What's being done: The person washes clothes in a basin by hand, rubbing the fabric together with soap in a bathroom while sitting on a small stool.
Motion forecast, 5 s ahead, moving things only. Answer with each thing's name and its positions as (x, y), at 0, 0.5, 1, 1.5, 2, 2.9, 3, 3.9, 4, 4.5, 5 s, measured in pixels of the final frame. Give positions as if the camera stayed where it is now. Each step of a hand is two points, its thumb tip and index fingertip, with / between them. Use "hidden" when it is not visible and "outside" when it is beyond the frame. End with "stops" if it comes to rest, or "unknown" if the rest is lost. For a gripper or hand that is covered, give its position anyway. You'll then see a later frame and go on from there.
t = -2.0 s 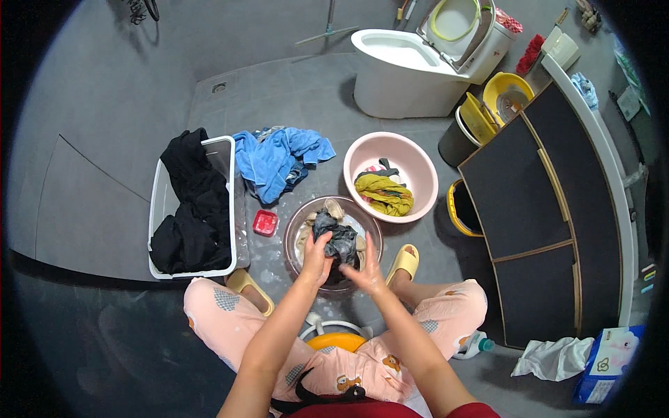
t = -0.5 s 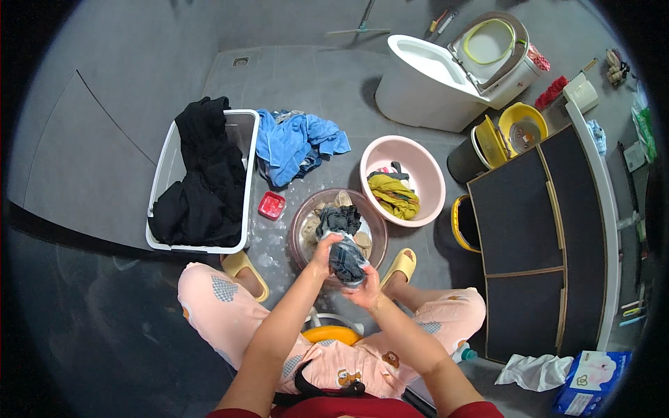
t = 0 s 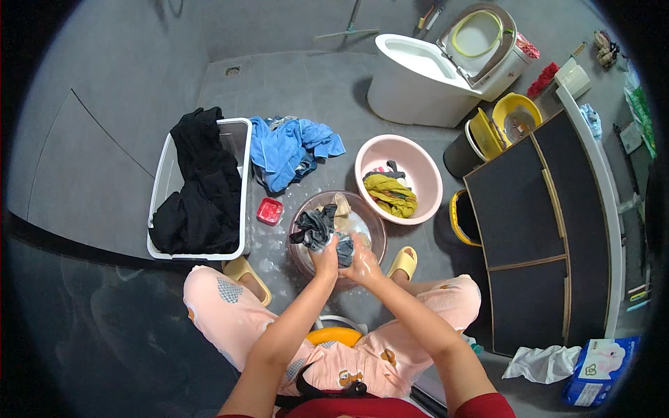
dark gray garment: (326, 236) (336, 237) (342, 258) (335, 280) (335, 282) (355, 233) (366, 219) (372, 165) stops
cream soap bar: hidden hidden (326, 230) (326, 230) (326, 230) (326, 230) (326, 230) (326, 230) (326, 230) (311, 253) (327, 218)
left hand: (336, 235)/(329, 227) (338, 239)/(340, 237) (345, 242)/(350, 246) (350, 268)/(351, 262) (354, 264)/(340, 251) (346, 224)/(336, 220) (345, 224)/(338, 220) (329, 245)/(318, 227) (326, 248)/(315, 231) (321, 258)/(311, 258) (325, 233)/(323, 214)
right hand: (337, 268)/(353, 233) (338, 272)/(333, 260) (354, 232)/(336, 238) (331, 254)/(335, 244) (336, 246)/(339, 242) (357, 241)/(365, 230) (366, 226)/(376, 219) (355, 252)/(359, 239) (353, 253)/(359, 244) (359, 250)/(353, 257) (338, 226)/(341, 226)

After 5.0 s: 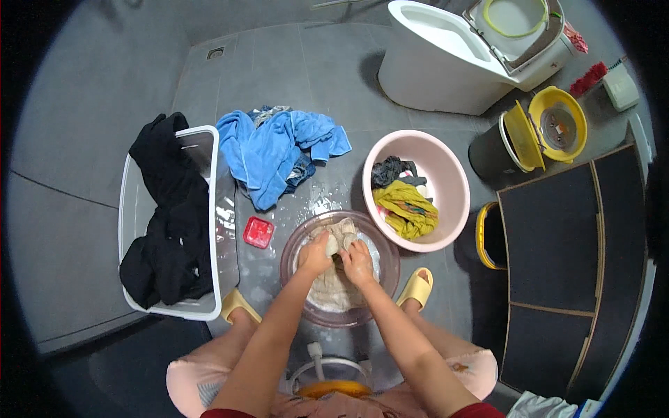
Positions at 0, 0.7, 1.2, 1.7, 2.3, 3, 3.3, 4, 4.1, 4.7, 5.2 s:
beige garment: (334, 266) (336, 271) (344, 266) (340, 271) (341, 287) (326, 269) (336, 267) (340, 272) (340, 276) (339, 271) (342, 275)
cream soap bar: (330, 245) (330, 248) (325, 254) (321, 270) (314, 299) (321, 297) (319, 304) (301, 276) (315, 289) (323, 305) (300, 283)
left hand: (328, 258)/(327, 235) (334, 258)/(322, 248) (329, 264)/(319, 248) (322, 284)/(327, 281) (316, 295)/(334, 277) (331, 294)/(334, 286) (324, 297)/(331, 288) (314, 272)/(312, 258) (326, 292)/(324, 276) (328, 290)/(336, 283) (309, 270)/(310, 259)
right hand: (344, 253)/(348, 251) (340, 253)/(345, 239) (355, 287)/(366, 279) (341, 318)/(343, 316) (349, 294)/(353, 286) (349, 272)/(342, 262) (357, 294)/(361, 270) (376, 271)/(365, 267) (380, 270)/(364, 265) (351, 306)/(354, 270) (371, 280)/(374, 263)

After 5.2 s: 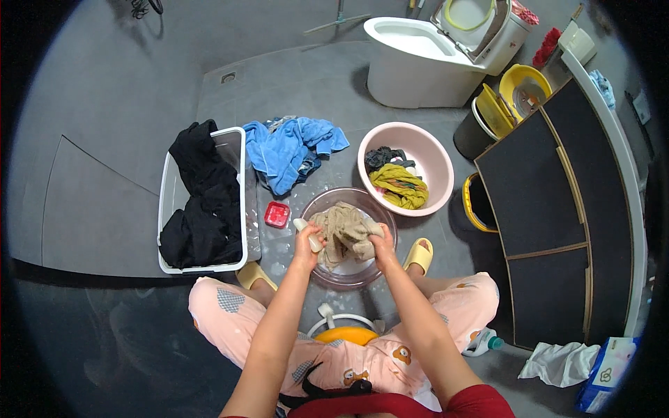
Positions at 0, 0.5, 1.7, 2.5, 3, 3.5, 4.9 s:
beige garment: (343, 232) (363, 241) (341, 243) (344, 240) (354, 250) (348, 238) (339, 232)
cream soap bar: (308, 235) (343, 249) (290, 240) hidden hidden hidden hidden
left hand: (315, 229)/(316, 222) (351, 247)/(350, 240) (301, 236)/(289, 240) (351, 242)/(360, 238) (346, 248)/(350, 232) (339, 231)/(342, 224) (340, 230)/(336, 223)
right hand: (368, 237)/(369, 224) (387, 208)/(373, 204) (372, 235)/(370, 236) (349, 249)/(354, 233) (375, 249)/(358, 243) (375, 224)/(354, 226) (347, 237)/(336, 235)

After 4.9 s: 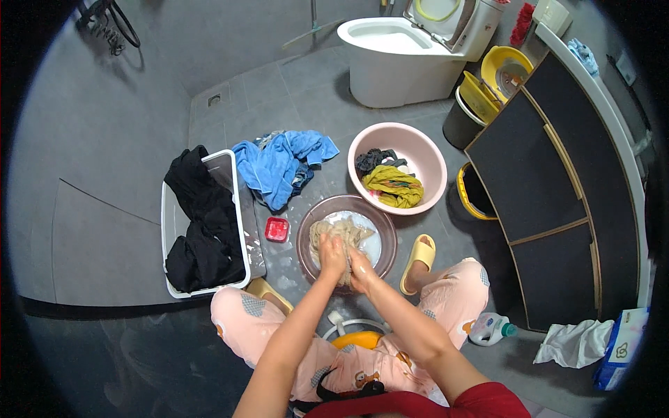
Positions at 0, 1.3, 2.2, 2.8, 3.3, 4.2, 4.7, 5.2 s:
beige garment: (339, 240) (338, 242) (338, 244) (344, 246) (338, 245) (326, 244) (332, 244) (348, 255)
cream soap bar: hidden hidden hidden (384, 242) (372, 249) (355, 258) (348, 261) (332, 242)
left hand: (339, 239)/(335, 231) (332, 236)/(347, 237) (320, 233)/(329, 234) (340, 268)/(340, 260) (366, 248)/(364, 254) (346, 241)/(342, 235) (347, 255)/(351, 251) (328, 240)/(327, 238)
right hand: (347, 245)/(337, 243) (347, 244)/(349, 238) (341, 254)/(335, 256) (394, 226)/(374, 220) (363, 232)/(347, 235) (360, 234)/(350, 240) (375, 237)/(368, 236) (363, 253)/(357, 255)

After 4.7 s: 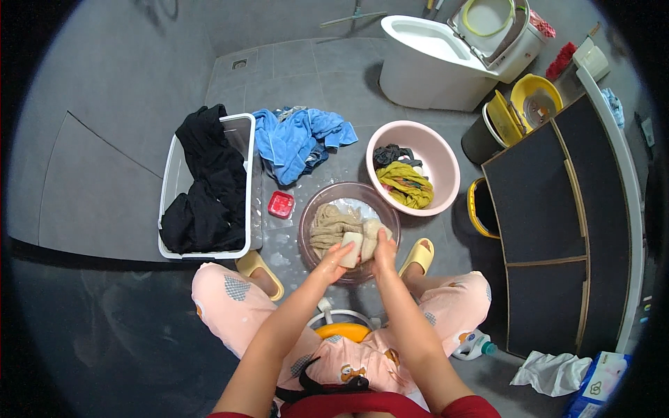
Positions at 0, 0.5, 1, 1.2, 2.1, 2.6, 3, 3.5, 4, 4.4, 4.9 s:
beige garment: (338, 229) (351, 244) (348, 239) (346, 233) (342, 242) (342, 236) (344, 231) (346, 223) (345, 235) stops
cream soap bar: (350, 250) (335, 227) stops
left hand: (351, 243)/(355, 240) (332, 225)/(331, 222) (363, 249)/(354, 243) (374, 247)/(363, 249) (348, 231)/(346, 227) (331, 215)/(330, 211) (358, 251)/(361, 242) (357, 232)/(352, 239) (348, 235)/(342, 236) (329, 232)/(332, 222) (353, 247)/(354, 235)
right hand: (382, 230)/(375, 228) (369, 244)/(361, 245) (368, 227)/(354, 227) (351, 230)/(337, 233) (362, 224)/(340, 232) (349, 261)/(347, 253) (369, 227)/(363, 223) (356, 231)/(347, 231) (363, 225)/(356, 225) (344, 251)/(350, 233) (361, 229)/(351, 225)

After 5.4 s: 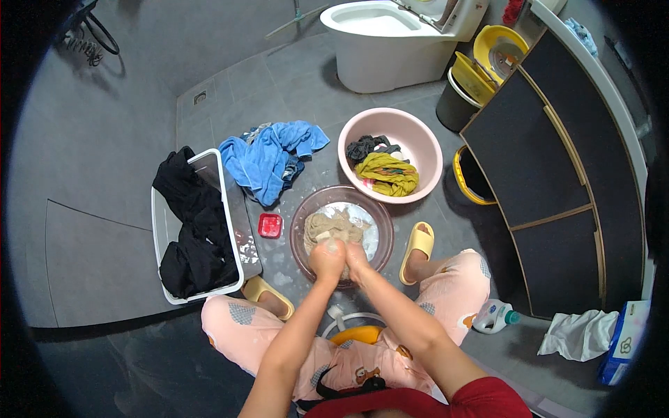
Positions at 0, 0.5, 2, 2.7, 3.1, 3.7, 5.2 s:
beige garment: (331, 231) (333, 243) (327, 239) (332, 244) (316, 243) (331, 243) (333, 246)
left hand: (340, 240)/(336, 245) (320, 224)/(325, 233) (342, 248)/(341, 253) (335, 249)/(333, 242) (338, 254)/(335, 258) (343, 248)/(335, 252) (342, 250)/(342, 243)
right hand: (345, 238)/(335, 239) (336, 251)/(333, 247) (346, 249)/(340, 250) (358, 239)/(350, 240) (335, 246)/(326, 252) (355, 231)/(352, 228) (349, 233)/(336, 237)

